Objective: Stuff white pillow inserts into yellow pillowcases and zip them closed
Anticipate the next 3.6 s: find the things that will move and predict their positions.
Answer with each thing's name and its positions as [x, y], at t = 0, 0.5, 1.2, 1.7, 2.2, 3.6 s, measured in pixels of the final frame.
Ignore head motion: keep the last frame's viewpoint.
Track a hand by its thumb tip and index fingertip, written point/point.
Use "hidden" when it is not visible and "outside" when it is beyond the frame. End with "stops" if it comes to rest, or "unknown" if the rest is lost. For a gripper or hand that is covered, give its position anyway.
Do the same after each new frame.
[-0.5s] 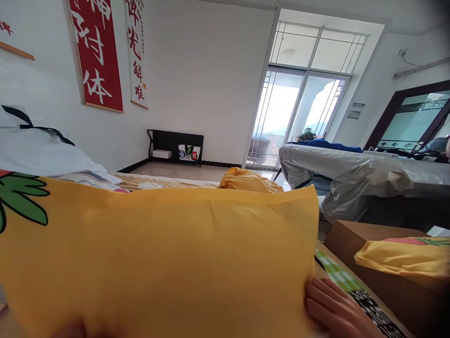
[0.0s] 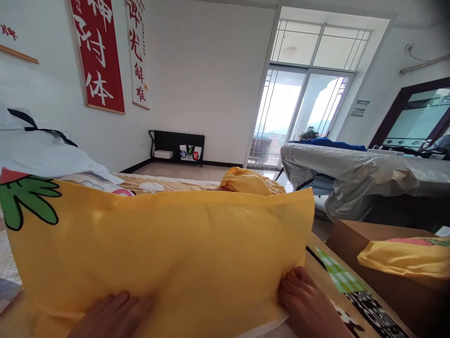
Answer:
yellow rabbit-print pillowcase with white insert: [169, 261] [187, 249] [179, 249] [170, 255] [179, 253] [187, 255]
right hand: [285, 291]/[284, 307] [297, 279]/[292, 289] [302, 290]/[306, 302] [313, 305]/[319, 326] [321, 322]/outside [326, 315]/[311, 314]

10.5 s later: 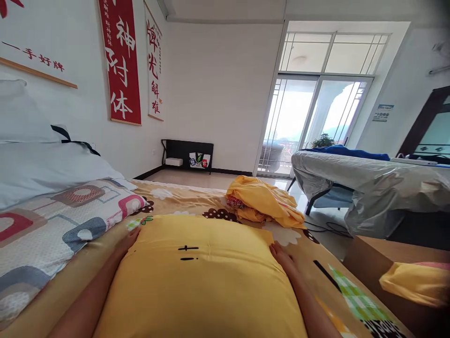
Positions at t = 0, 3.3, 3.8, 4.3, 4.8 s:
yellow rabbit-print pillowcase with white insert: [200, 277] [203, 262] [214, 197] [212, 279] [212, 279]
right hand: [275, 249]/[271, 246] [265, 241]/[268, 242] [332, 167]/[327, 166] [323, 234]/[327, 231] [229, 195]/[229, 191]

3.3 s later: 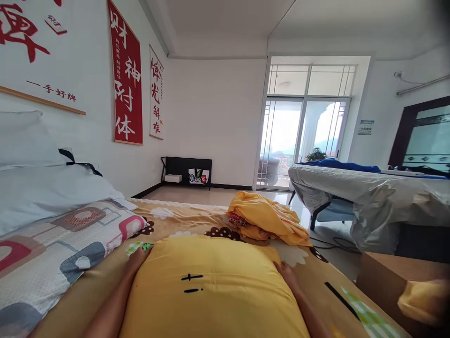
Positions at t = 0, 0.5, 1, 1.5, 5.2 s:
yellow rabbit-print pillowcase with white insert: [207, 286] [218, 215] [220, 306] stops
left hand: [153, 246]/[146, 252] [119, 158]/[114, 164] [115, 224]/[121, 222] [219, 207]/[220, 192] [191, 235]/[198, 232]
right hand: [272, 260]/[275, 261] [326, 184]/[322, 182] [328, 250]/[331, 248] [232, 212]/[232, 207] [260, 241]/[256, 231]

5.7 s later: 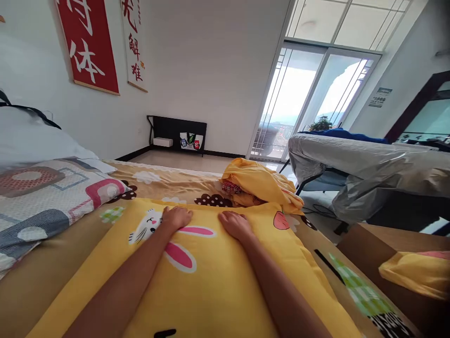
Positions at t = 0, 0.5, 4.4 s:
left hand: [190, 212]/[186, 216] [163, 211]/[162, 218] [195, 259]/[200, 246]
right hand: [224, 215]/[224, 220] [268, 225]/[265, 225] [337, 228]/[331, 223]

